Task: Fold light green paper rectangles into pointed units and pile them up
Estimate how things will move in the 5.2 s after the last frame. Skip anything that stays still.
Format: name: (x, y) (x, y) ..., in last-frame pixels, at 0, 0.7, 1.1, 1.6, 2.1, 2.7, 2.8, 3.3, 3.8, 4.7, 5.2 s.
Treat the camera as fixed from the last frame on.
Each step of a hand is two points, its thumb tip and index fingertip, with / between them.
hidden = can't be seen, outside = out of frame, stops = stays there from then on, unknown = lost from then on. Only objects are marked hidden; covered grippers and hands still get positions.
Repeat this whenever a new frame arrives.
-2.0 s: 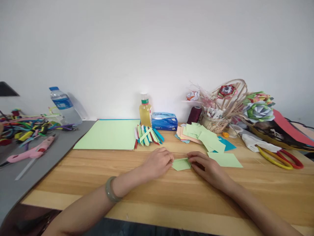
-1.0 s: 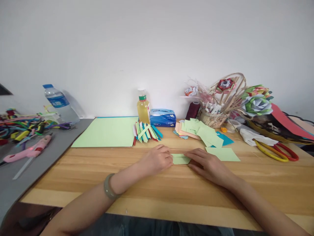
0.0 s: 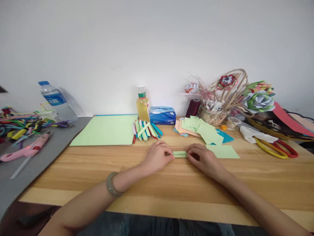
left hand: (173, 156)/(172, 157) (172, 153)/(172, 158) (172, 154)/(171, 158) (171, 154)/(178, 148) (170, 163)/(176, 158) (170, 164)/(176, 158) (169, 164)/(175, 159) (167, 165)/(175, 161) (167, 165)/(175, 161) (176, 159)/(180, 156) (175, 160)/(181, 156)
right hand: (189, 153)/(189, 159) (187, 153)/(189, 158) (188, 152)/(188, 157) (188, 153)/(184, 151) (194, 160)/(182, 156) (181, 178)/(176, 155) (187, 172)/(180, 153) (177, 178)/(178, 152) (181, 174)/(175, 153) (187, 150)/(187, 154) (187, 149)/(187, 154)

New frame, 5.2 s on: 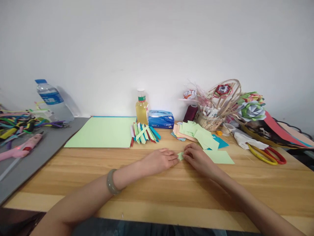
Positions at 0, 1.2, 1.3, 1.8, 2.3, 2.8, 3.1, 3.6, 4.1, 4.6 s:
light green paper rectangle: (181, 157) (181, 156) (181, 156) (177, 157) (176, 158) (176, 156) stops
left hand: (172, 164)/(178, 161) (172, 163)/(178, 161) (172, 164)/(178, 161) (169, 168)/(175, 162) (170, 168)/(170, 165) (170, 156)/(168, 159) (168, 156)/(169, 158) (167, 156)/(168, 158) (170, 159)/(169, 157) (164, 162)/(163, 160)
right hand: (184, 154)/(184, 158) (184, 153)/(185, 157) (186, 154)/(186, 156) (182, 173)/(178, 156) (182, 165)/(178, 157) (180, 155)/(181, 159) (178, 152)/(180, 156) (176, 153)/(179, 155) (176, 152)/(179, 154) (179, 150)/(182, 153)

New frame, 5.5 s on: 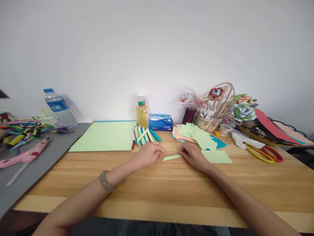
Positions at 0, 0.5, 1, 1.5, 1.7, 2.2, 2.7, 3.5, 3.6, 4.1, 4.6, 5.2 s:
light green paper rectangle: (172, 157) (174, 155) (176, 152) (144, 135) stops
light green paper rectangle: (217, 157) (217, 157) (217, 157) (217, 157) (217, 157) (204, 159) (177, 161) (180, 168) stops
left hand: (158, 150)/(164, 154) (173, 154)/(173, 153) (174, 152)/(168, 156) (143, 127)/(141, 125) (137, 124)/(138, 124) (170, 155)/(173, 156) (174, 173)/(170, 168) (171, 169)/(172, 168) (171, 169)/(171, 168) (169, 170)/(171, 172) (168, 169)/(169, 172) (171, 171)/(178, 170)
right hand: (180, 152)/(183, 154) (178, 153)/(174, 151) (178, 152)/(185, 160) (208, 131)/(205, 141) (213, 142)/(212, 146) (208, 171)/(203, 159) (185, 166)/(180, 166) (188, 163)/(191, 166) (188, 163)/(190, 164) (188, 163)/(191, 162) (188, 162)/(191, 161) (188, 162)/(191, 165)

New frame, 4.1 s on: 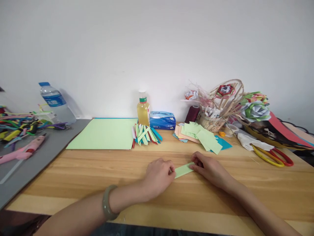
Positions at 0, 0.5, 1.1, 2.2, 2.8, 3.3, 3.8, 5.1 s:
light green paper rectangle: (183, 170) (183, 170) (184, 170) (183, 171) (181, 172) (185, 162) (184, 161) (174, 144)
left hand: (171, 172)/(173, 174) (170, 170)/(171, 174) (173, 173)/(181, 172) (159, 188)/(170, 175) (163, 186)/(168, 179) (169, 175)/(170, 173) (170, 172)/(169, 173) (162, 142)/(164, 143)
right hand: (192, 164)/(194, 164) (191, 164)/(195, 163) (191, 164)/(195, 167) (194, 186)/(189, 166) (197, 190)/(188, 170) (193, 179)/(186, 163) (196, 164)/(187, 155) (195, 148)/(196, 152)

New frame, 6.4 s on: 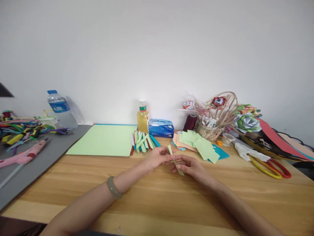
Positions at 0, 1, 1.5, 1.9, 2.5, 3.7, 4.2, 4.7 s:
light green paper rectangle: (175, 161) (170, 167) (175, 166) (175, 165) (172, 164) stops
left hand: (176, 156)/(175, 152) (173, 160)/(173, 161) (164, 169)/(169, 164) (165, 171)/(169, 163) (163, 171)/(166, 169) stops
right hand: (176, 166)/(169, 161) (178, 177)/(171, 175) (177, 172)/(175, 174) (175, 174)/(175, 175) (173, 174)/(173, 176) (173, 172)/(174, 176) (175, 172)/(174, 177) (170, 172)/(173, 178)

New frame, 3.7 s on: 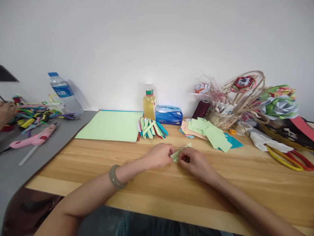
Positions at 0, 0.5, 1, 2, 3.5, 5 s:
light green paper rectangle: (180, 153) (180, 153) (180, 152) (180, 153) (180, 153) (192, 168)
left hand: (170, 159)/(173, 158) (170, 159)/(174, 157) (171, 158)/(174, 156) (173, 159)/(175, 156) (172, 159)/(174, 155) (175, 158)/(179, 159)
right hand: (181, 159)/(182, 163) (183, 160)/(183, 164) (178, 159)/(182, 165) (180, 159)/(184, 166) (183, 161)/(184, 160) (188, 154)/(184, 155)

